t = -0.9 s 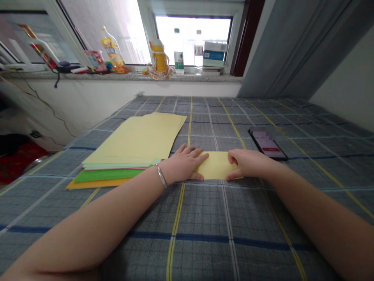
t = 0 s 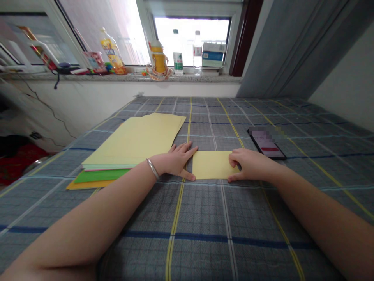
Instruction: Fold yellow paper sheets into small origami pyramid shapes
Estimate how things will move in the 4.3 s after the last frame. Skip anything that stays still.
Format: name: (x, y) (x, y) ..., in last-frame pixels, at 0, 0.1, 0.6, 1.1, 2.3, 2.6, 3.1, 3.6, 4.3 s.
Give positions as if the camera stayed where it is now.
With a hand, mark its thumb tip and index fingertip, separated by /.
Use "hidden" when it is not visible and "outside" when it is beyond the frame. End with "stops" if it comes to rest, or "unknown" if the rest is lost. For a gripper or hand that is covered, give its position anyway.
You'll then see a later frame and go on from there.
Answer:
folded yellow paper sheet: (216, 165) (216, 165) (216, 156) (214, 155) (209, 148) (214, 152) (213, 153) (216, 152) (217, 148)
left hand: (194, 180)/(197, 147) (195, 183)/(199, 148) (213, 174)/(212, 169) (215, 165)/(210, 166) (200, 148)/(199, 150) (208, 155)/(204, 156) (210, 160)/(207, 161) (209, 157)/(205, 160) (201, 152)/(198, 154)
right hand: (229, 182)/(235, 169) (226, 184)/(230, 171) (218, 169)/(218, 172) (219, 165)/(218, 168) (237, 150)/(238, 151) (221, 161)/(224, 160) (216, 163)/(219, 165) (227, 158)/(228, 160) (235, 152)/(236, 155)

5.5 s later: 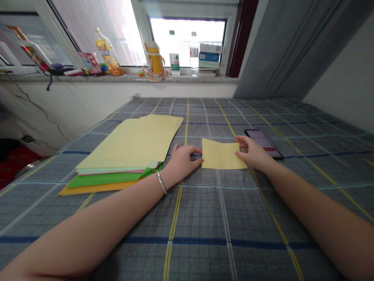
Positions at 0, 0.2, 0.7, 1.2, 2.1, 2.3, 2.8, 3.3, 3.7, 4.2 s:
folded yellow paper sheet: (223, 155) (223, 152) (221, 151) (219, 161) (210, 151) (208, 150) (208, 150) (210, 152) (213, 156) (210, 153)
left hand: (202, 161)/(201, 155) (202, 157)/(200, 157) (196, 157)/(202, 158) (209, 177)/(210, 166) (196, 151)/(196, 140) (194, 149)/(192, 137) (195, 149)/(193, 138) (198, 150)/(197, 142) (199, 154)/(194, 132) (199, 161)/(198, 148)
right hand: (235, 152)/(233, 138) (237, 146)/(237, 131) (241, 145)/(235, 146) (241, 152)/(228, 150) (235, 156)/(226, 152) (233, 170)/(213, 163) (231, 174)/(210, 159) (232, 181)/(208, 171) (221, 185)/(212, 185) (216, 157)/(221, 164)

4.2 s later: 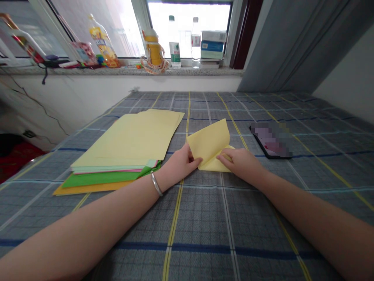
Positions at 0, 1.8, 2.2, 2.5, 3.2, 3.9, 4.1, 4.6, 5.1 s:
folded yellow paper sheet: (213, 151) (213, 151) (216, 151) (215, 152) (215, 153) (222, 156) (214, 152) stops
left hand: (201, 160)/(199, 145) (196, 159)/(196, 142) (199, 171)/(195, 170) (200, 172)/(201, 170) (200, 173)/(195, 174) (197, 171)/(199, 169) (197, 171)/(196, 169) (199, 177)/(205, 168) (202, 179)/(208, 167)
right hand: (218, 155)/(224, 163) (222, 162)/(224, 164) (222, 163)/(224, 165) (224, 168)/(227, 172) (228, 172)/(239, 175) (223, 159)/(229, 165) stops

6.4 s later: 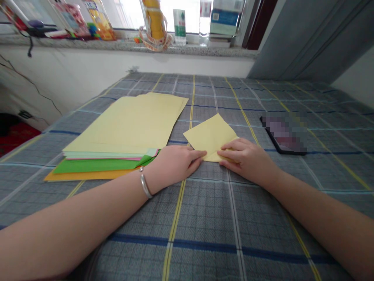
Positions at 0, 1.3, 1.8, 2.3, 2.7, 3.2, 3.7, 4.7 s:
folded yellow paper sheet: (213, 139) (214, 140) (214, 139) (214, 140) (217, 138) (218, 139) (222, 142) (221, 145)
left hand: (202, 160)/(206, 154) (205, 166)/(205, 166) (207, 176)/(216, 161) (208, 179)/(217, 160) (209, 180)/(215, 162) (210, 180)/(214, 165) (204, 172)/(211, 165) (197, 169)/(207, 165)
right hand: (221, 163)/(219, 158) (221, 162)/(220, 159) (221, 161)/(223, 157) (221, 161)/(225, 157) (222, 166)/(217, 164) (226, 166)/(226, 168) (241, 167)/(245, 173) (264, 169)/(267, 180)

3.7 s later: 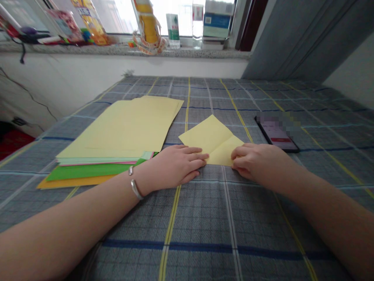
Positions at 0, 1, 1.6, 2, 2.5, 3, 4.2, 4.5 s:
folded yellow paper sheet: (216, 143) (216, 145) (217, 145) (214, 142) (211, 138) stops
left hand: (199, 173)/(206, 166) (192, 171)/(203, 167) (196, 164)/(205, 157) (201, 167)/(209, 162) (220, 161)/(211, 161) (214, 155)/(206, 155) (216, 160)/(209, 159) (211, 157)/(205, 157)
right hand: (236, 167)/(240, 173) (258, 168)/(262, 178) (248, 168)/(252, 162) (228, 163)/(229, 164) (222, 158)/(224, 161) (236, 153)/(235, 157) (223, 160)/(224, 163) (229, 156)/(230, 159)

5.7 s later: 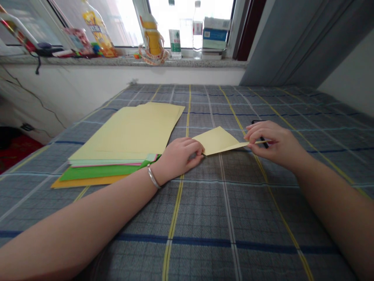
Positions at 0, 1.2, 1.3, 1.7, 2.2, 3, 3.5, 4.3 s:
folded yellow paper sheet: (220, 141) (217, 147) (216, 147) (217, 144) (209, 116) (215, 142) (218, 148) (219, 151)
left hand: (204, 156)/(201, 156) (203, 160)/(201, 160) (206, 161)/(203, 159) (204, 153)/(206, 150) (201, 137)/(207, 140) (196, 137)/(195, 124) (194, 145)/(196, 129) (207, 166)/(214, 162)
right hand: (248, 145)/(251, 148) (242, 153)/(232, 149) (239, 154)/(227, 149) (238, 151)/(232, 130) (227, 149)/(227, 130) (236, 143)/(234, 141) (238, 149)/(240, 150) (239, 156)/(233, 154)

